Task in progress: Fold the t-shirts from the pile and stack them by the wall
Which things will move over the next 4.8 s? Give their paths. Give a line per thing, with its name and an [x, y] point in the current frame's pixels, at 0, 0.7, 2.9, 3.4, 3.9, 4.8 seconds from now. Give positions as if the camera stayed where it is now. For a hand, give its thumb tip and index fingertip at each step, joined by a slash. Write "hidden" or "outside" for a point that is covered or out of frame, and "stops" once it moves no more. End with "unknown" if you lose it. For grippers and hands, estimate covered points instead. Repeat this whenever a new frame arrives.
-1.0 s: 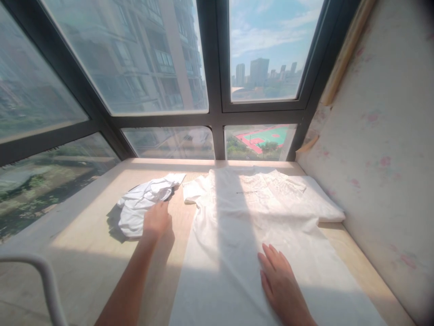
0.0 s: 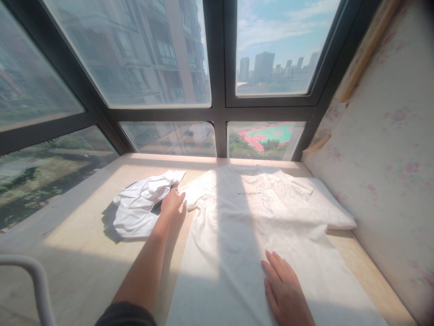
left hand: [185, 191]/[180, 190] [186, 185]/[186, 181] [188, 197]/[189, 199] [189, 195]/[189, 196] unknown
right hand: [270, 281]/[261, 264] [270, 280]/[261, 263] [298, 303]/[290, 284] stops

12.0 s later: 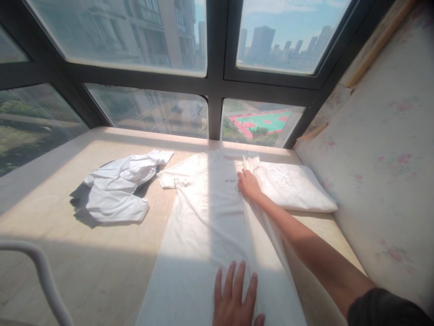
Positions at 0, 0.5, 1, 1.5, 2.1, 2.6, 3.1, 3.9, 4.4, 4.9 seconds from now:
cream-white t-shirt with small print: [220, 226] [211, 220] [214, 216] [212, 220] [217, 230] [220, 233] [220, 233] [218, 225] [217, 221] [216, 220]
left hand: [261, 309]/[256, 275] [227, 251]/[229, 233] [232, 182]/[231, 181] [227, 195]/[229, 186] [232, 229]/[227, 212] [196, 274]/[194, 249] [165, 274]/[160, 256] unknown
right hand: [241, 180]/[238, 175] [239, 167]/[233, 164] [243, 158]/[239, 161] [243, 169]/[239, 160] [240, 191]/[240, 180] [265, 324]/[255, 296] outside [211, 235]/[206, 234] stops

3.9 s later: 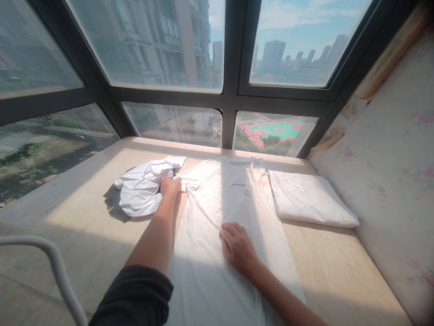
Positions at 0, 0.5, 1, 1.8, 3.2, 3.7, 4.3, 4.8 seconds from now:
cream-white t-shirt with small print: [231, 231] [230, 227] [230, 227] [233, 228] [231, 231] [249, 228] [247, 240] [246, 231]
right hand: [225, 239]/[220, 238] [226, 241]/[221, 241] [225, 241]/[221, 241] [225, 241]/[221, 241] [188, 179]/[193, 177] [225, 163]/[227, 163] [248, 192]/[242, 187] [247, 188]/[245, 182]

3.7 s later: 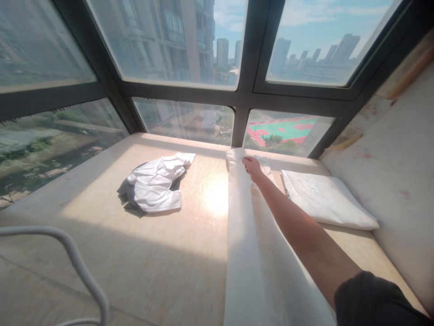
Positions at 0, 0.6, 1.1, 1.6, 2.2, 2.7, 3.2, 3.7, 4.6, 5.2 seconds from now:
cream-white t-shirt with small print: [261, 226] [264, 238] [262, 230] [267, 240] [271, 253] [279, 256] [277, 250] [281, 251] [315, 307] [266, 247]
right hand: [238, 160]/[239, 160] [261, 190]/[255, 185] [260, 186]/[257, 180] [295, 322]/[281, 294] outside outside outside outside outside [290, 220]/[282, 212]

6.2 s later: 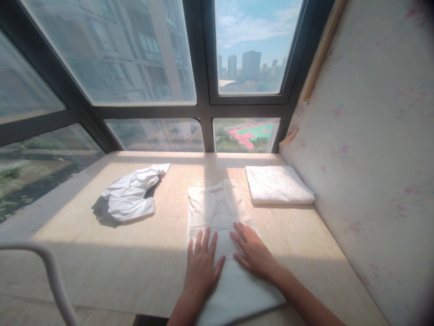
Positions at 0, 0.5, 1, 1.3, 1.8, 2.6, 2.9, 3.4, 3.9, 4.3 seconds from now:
cream-white t-shirt with small print: [226, 246] [228, 243] [227, 238] [228, 236] [228, 237] [224, 240] [223, 240] [224, 240] [224, 242] [221, 242]
left hand: [220, 255]/[217, 235] [223, 200]/[221, 193] [221, 187]/[220, 186] [219, 190]/[217, 185] [220, 194]/[216, 191] [207, 211]/[205, 200] [189, 200]/[190, 194] [183, 197]/[182, 193] [189, 199]/[185, 202] [191, 208]/[187, 200]
right hand: [236, 255]/[230, 234] [237, 200]/[230, 194] [228, 182]/[228, 180] [229, 182]/[230, 181] [230, 182]/[231, 182] [219, 207]/[215, 199] stops

